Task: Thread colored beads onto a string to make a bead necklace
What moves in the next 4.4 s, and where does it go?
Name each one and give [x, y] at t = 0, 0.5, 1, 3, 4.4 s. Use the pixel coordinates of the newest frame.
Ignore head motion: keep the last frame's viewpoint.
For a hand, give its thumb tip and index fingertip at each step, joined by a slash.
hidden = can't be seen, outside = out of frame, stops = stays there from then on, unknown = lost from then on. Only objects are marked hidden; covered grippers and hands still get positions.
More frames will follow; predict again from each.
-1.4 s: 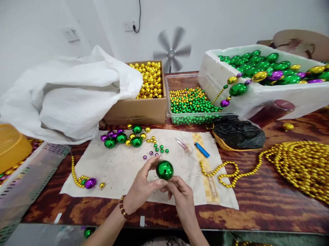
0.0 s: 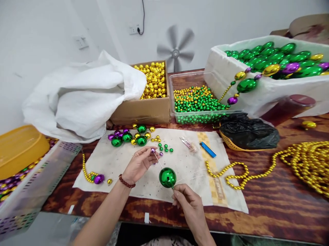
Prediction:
large green bead: [168, 178] [165, 180] [171, 191] hidden [92, 204]
small purple bead: [153, 150] [152, 154] hidden [125, 192] [125, 192]
gold bead: [133, 141] [133, 141] [133, 141] [122, 153] [151, 160]
long needle with string: [162, 167] [161, 169] [184, 175] hidden [165, 184]
left hand: [152, 150]/[156, 149] [152, 154]/[153, 150] [184, 175]/[184, 179] [127, 155]/[127, 148] [152, 164]/[152, 152]
right hand: [175, 189]/[173, 194] [173, 192]/[172, 198] [185, 180]/[184, 175] unknown

